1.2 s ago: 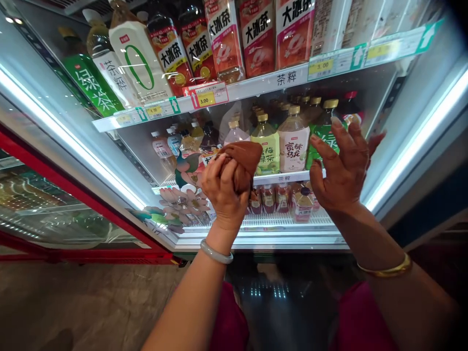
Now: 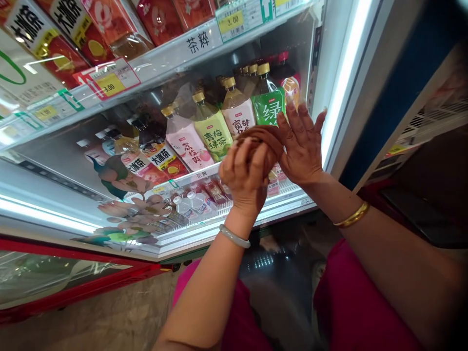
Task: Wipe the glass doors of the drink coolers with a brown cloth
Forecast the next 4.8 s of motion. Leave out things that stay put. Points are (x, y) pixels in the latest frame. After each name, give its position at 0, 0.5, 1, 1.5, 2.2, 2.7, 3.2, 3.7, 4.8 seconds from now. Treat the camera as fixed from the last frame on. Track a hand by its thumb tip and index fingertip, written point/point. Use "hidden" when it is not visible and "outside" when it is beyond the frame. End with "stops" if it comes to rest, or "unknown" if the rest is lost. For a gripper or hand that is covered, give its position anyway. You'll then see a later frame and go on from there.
brown cloth: (262, 142) (272, 147) (272, 152) (269, 164) (275, 180) (275, 177) (279, 172) (271, 140) (287, 118)
left hand: (265, 163)/(259, 144) (277, 164)/(270, 148) (276, 168)/(276, 153) (273, 176)/(273, 166) (275, 189)/(283, 181) (280, 182)/(287, 175) (276, 180)/(280, 171) (271, 158)/(262, 121) (241, 147)/(216, 111)
right hand: (274, 145)/(271, 114) (275, 143)/(272, 113) (272, 143)/(271, 113) (275, 145)/(272, 114) (281, 143)/(274, 114) (282, 145)/(274, 115) (289, 159)/(281, 136) (285, 173)/(269, 129) (278, 139)/(280, 112)

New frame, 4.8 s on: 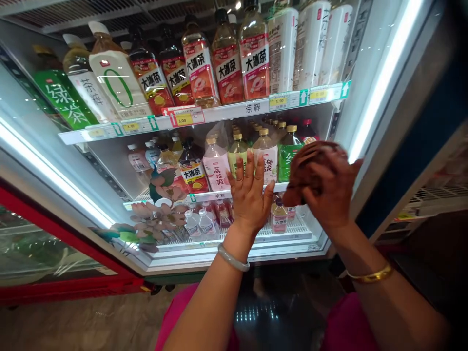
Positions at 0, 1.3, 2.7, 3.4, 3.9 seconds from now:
brown cloth: (311, 171) (256, 171) (218, 174) (204, 142) (207, 98)
left hand: (271, 184)/(261, 156) (224, 195)/(211, 166) (195, 203)/(179, 174) (216, 164)/(189, 132) (223, 128)/(196, 91)
right hand: (300, 184)/(307, 166) (242, 193)/(242, 176) (213, 193)/(202, 180) (214, 160)/(192, 148) (224, 113)/(200, 91)

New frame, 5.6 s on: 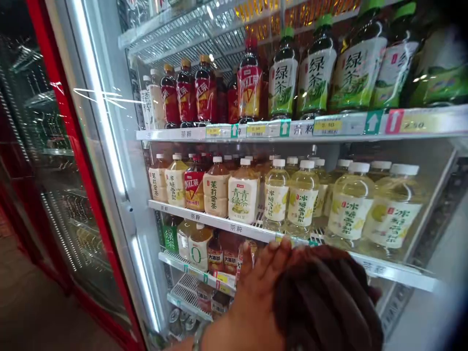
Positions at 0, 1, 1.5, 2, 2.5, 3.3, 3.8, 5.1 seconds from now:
brown cloth: (322, 292) (258, 187) (186, 164) (154, 136) (93, 169) (50, 130) outside outside
left hand: (301, 305)/(300, 256) (259, 225)/(252, 166) (191, 193)/(192, 148) (183, 193)/(182, 155) (118, 202)/(117, 167) (58, 155)/(72, 131) outside/(20, 16) outside
right hand: (297, 298)/(292, 271) (242, 207)/(240, 185) (182, 180)/(177, 154) (148, 170)/(119, 123) (108, 192)/(60, 165) (50, 145)/(36, 131) (2, 30)/outside outside

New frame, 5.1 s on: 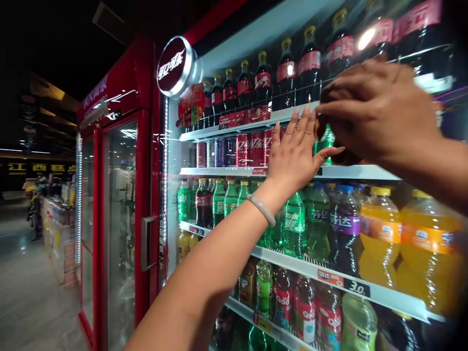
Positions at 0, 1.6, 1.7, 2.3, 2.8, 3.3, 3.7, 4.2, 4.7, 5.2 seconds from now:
brown cloth: (344, 122) hidden (339, 131) (323, 150) (258, 147) (229, 136) (237, 131) (236, 131) (237, 130) (229, 145)
left hand: (341, 143)/(318, 112) (301, 144)/(303, 114) (302, 143)/(303, 114) (293, 152)/(300, 124) (245, 150)/(249, 125) (223, 152)/(222, 129) stops

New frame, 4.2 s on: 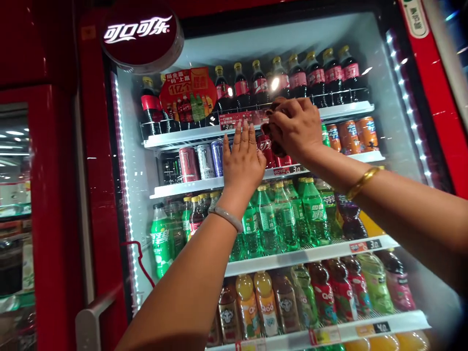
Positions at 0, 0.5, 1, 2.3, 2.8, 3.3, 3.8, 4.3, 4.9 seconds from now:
brown cloth: (279, 125) (281, 123) (279, 138) (170, 170) (168, 193) (170, 212) (180, 239) (188, 247) (227, 257)
left hand: (257, 152)/(255, 124) (251, 152)/(245, 125) (250, 154)/(248, 126) (173, 195)/(162, 169) (170, 224)/(162, 196) (173, 255)/(170, 226) (174, 267)/(165, 237) (179, 264)/(171, 238) (204, 265)/(198, 238)
right hand: (271, 127)/(270, 124) (272, 126)/(268, 126) (271, 137)/(262, 136) (160, 179)/(163, 172) (159, 205)/(158, 199) (164, 232)/(155, 226) (178, 253)/(163, 253) (183, 262)/(177, 257) (221, 269)/(214, 267)

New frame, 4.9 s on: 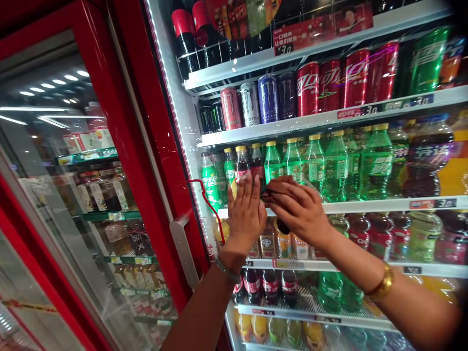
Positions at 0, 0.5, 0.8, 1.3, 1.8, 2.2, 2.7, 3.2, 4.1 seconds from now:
brown cloth: (282, 195) (323, 190) (336, 161) (360, 163) (404, 156) outside outside outside outside
left hand: (258, 201)/(256, 177) (288, 193)/(285, 167) (304, 187)/(301, 161) (325, 187)/(327, 160) (362, 186)/(372, 155) (397, 183)/(404, 150) (467, 178)/outside outside outside
right hand: (276, 204)/(270, 202) (314, 195)/(309, 192) (322, 173)/(321, 170) (348, 176)/(345, 171) (386, 171)/(387, 165) (440, 147)/(444, 140) outside outside outside

